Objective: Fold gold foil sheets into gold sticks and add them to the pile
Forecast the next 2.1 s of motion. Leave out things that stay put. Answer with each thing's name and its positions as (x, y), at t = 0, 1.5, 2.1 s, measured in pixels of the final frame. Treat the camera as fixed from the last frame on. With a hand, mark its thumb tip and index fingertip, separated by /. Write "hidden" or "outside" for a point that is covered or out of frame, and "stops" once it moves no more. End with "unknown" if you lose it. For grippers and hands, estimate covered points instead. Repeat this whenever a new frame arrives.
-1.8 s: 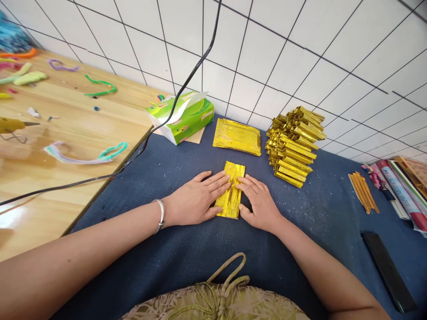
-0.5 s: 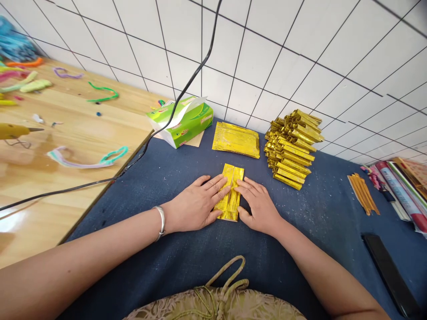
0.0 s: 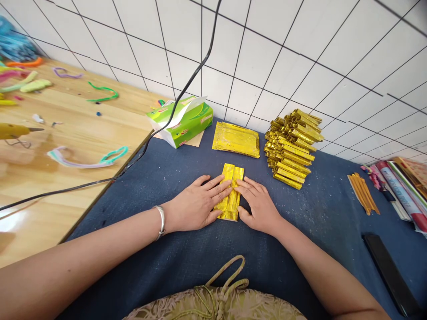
right hand: (241, 208)/(235, 188) (240, 194)/(239, 174) unknown

